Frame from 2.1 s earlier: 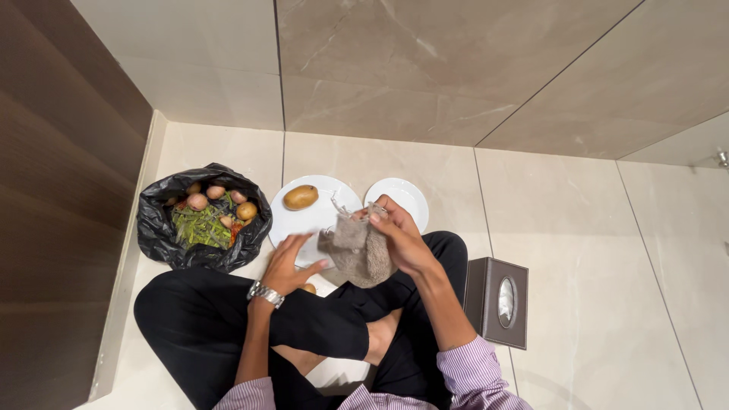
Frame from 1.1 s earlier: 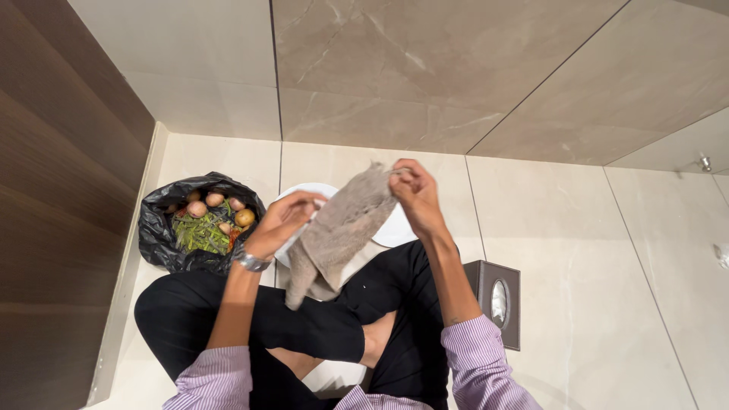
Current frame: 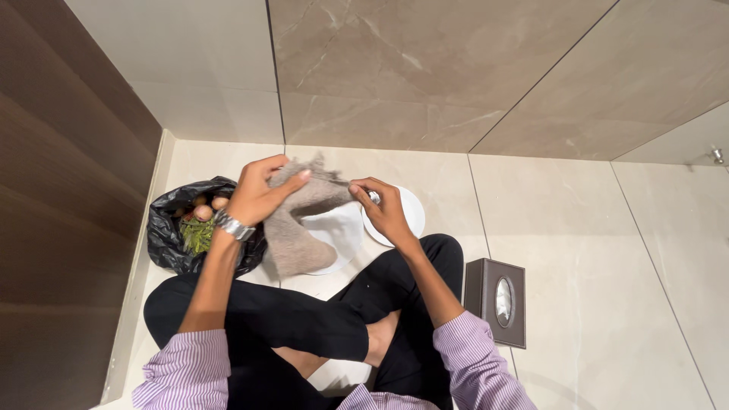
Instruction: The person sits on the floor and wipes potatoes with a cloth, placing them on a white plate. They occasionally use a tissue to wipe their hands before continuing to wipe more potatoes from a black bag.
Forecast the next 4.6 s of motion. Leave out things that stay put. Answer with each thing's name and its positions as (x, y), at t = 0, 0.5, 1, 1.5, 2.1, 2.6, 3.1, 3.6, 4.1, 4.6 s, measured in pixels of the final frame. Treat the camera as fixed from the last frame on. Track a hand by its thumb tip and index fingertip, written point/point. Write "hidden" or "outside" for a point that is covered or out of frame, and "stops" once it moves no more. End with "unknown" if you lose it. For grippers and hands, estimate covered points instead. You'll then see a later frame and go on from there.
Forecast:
grey-brown cloth: (300, 216) (327, 241) (327, 242) (332, 257) (341, 254) (299, 245) (302, 247) (359, 235) (468, 201) (542, 212)
grey-brown cloth scrap: hidden hidden hidden hidden hidden hidden hidden hidden (307, 314) (161, 403)
left hand: (310, 175)/(293, 181) (329, 221)/(326, 217) (329, 211)/(326, 217) (339, 228)/(335, 234) (338, 234)/(334, 233) (346, 239)/(339, 239) (351, 249)/(343, 254) (373, 272)/(375, 269) (225, 322)/(228, 326) (132, 343)/(125, 345)
right hand: (350, 188)/(350, 185) (333, 220)/(331, 215) (339, 216)/(335, 208) (347, 225)/(343, 227) (341, 222)/(342, 228) (337, 215)/(352, 228) (348, 222)/(352, 228) (389, 177)/(390, 184) (524, 147)/(522, 149) (599, 160)/(601, 167)

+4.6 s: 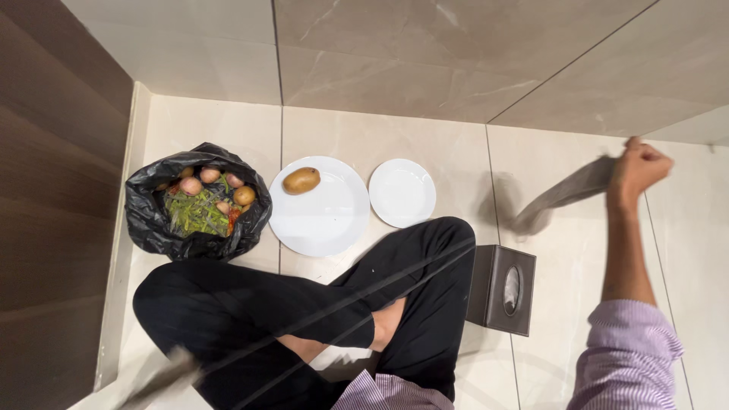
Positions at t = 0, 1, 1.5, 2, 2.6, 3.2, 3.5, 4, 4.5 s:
grey-brown cloth: (564, 191) (400, 222) (325, 206) (337, 207) (333, 219) (330, 228) (324, 229) (318, 220) (305, 228)
left hand: (123, 322)/(115, 323) (369, 268)/(347, 200) (319, 183)/(326, 171) (310, 217)/(316, 199) (323, 207)/(323, 195) (327, 199)/(319, 202) (319, 197)/(315, 195) (302, 182)/(304, 182) (313, 191)/(285, 171)
right hand: (639, 138)/(639, 147) (432, 136)/(439, 176) (381, 163)/(360, 159) (364, 210)/(356, 192) (368, 228)/(358, 207) (335, 199)/(332, 197) (325, 200)/(327, 196) (328, 195)/(328, 180) (345, 212)/(344, 202)

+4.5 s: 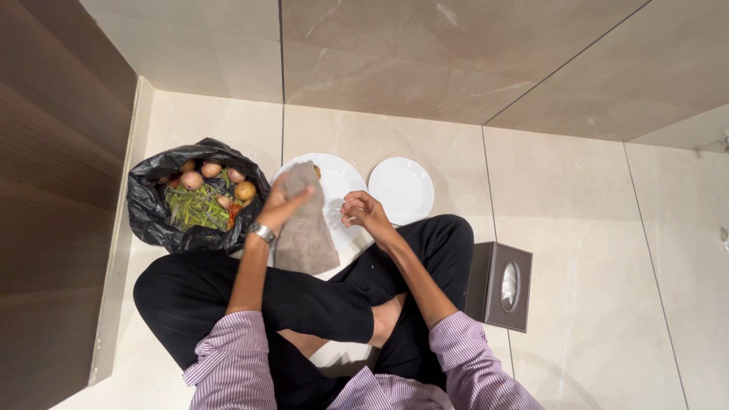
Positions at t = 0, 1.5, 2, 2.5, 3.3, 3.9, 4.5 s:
grey-brown cloth: (304, 225) (316, 252) (337, 242) (331, 234) (351, 162) (338, 205) (335, 220)
left hand: (313, 189)/(285, 170) (336, 218)/(333, 220) (337, 226)/(341, 223) (314, 204)/(316, 197) (324, 213)/(324, 185) (323, 216)/(324, 200) (313, 238)/(312, 229)
right hand: (345, 209)/(343, 200) (355, 221)/(342, 215) (356, 205)/(372, 177) (383, 210)/(362, 204) (360, 200)/(363, 170) (361, 220)/(360, 196) (363, 230)/(358, 216)

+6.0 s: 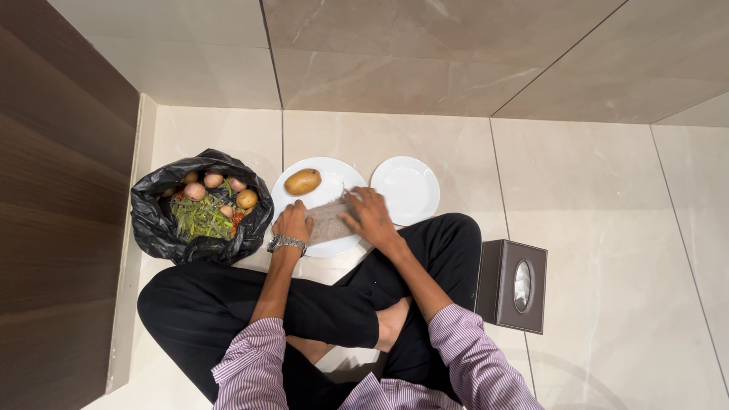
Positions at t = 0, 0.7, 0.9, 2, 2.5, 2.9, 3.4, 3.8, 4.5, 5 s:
grey-brown cloth: (329, 221) (374, 213) (375, 213) (339, 243) (337, 246) (337, 244) (342, 244) (338, 249) (340, 242) (348, 236)
left hand: (312, 218)/(301, 209) (339, 294)/(332, 281) (336, 302)/(332, 287) (325, 244)/(325, 229) (325, 228)/(323, 233) (328, 232)/(327, 232) (329, 230)/(329, 227) (338, 243)/(335, 227) (334, 236)/(332, 227) (334, 234)/(334, 221)
right hand: (341, 216)/(345, 195) (373, 211)/(381, 199) (377, 211)/(386, 203) (337, 241)/(336, 224) (342, 245)/(338, 227) (332, 245)/(332, 223) (336, 243)/(340, 231) (343, 227)/(334, 230) (347, 227)/(334, 218) (347, 228)/(342, 218)

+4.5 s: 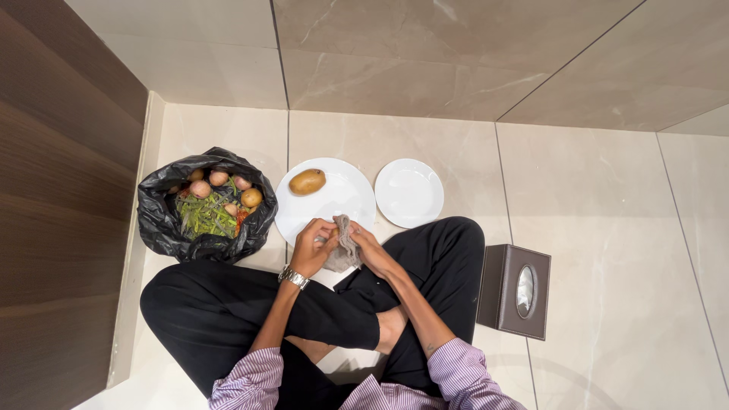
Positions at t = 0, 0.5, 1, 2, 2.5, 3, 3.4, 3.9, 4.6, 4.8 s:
grey-brown cloth: (343, 245) (351, 240) (355, 238) (346, 239) (346, 239) (353, 234) (349, 240) stops
left hand: (337, 239)/(335, 230) (337, 237)/(338, 224) (339, 245)/(348, 230) (332, 244)/(329, 218) (330, 238)/(330, 219) (338, 239)/(337, 221) (336, 238)/(334, 217) (333, 236)/(332, 217) (338, 242)/(331, 221) (335, 235)/(328, 215)

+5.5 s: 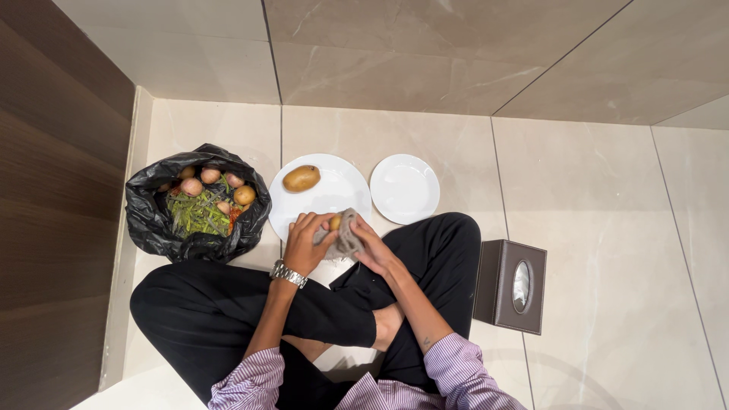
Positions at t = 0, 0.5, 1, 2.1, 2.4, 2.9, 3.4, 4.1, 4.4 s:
grey-brown cloth: (349, 233) (355, 246) (359, 243) (343, 237) (350, 240) (352, 242) (353, 244) (352, 237) (337, 248)
small round potato: (336, 222) (344, 230) (352, 236) (333, 222) (339, 235) hidden hidden (342, 235) (337, 240)
left hand: (337, 235)/(335, 217) (349, 249)/(344, 226) (354, 249)/(353, 227) (341, 227)/(330, 219) (345, 245)/(339, 227) (344, 255)/(345, 236) (352, 234)/(345, 217) (350, 235)/(339, 223) (334, 221)/(330, 226)
right hand: (355, 224)/(343, 216) (353, 227)/(343, 235) (367, 217)/(349, 235) (351, 219)/(333, 218) (344, 225)/(333, 226) (340, 247)/(337, 229) (338, 239)/(340, 233) (378, 211)/(342, 218) (352, 220)/(329, 221)

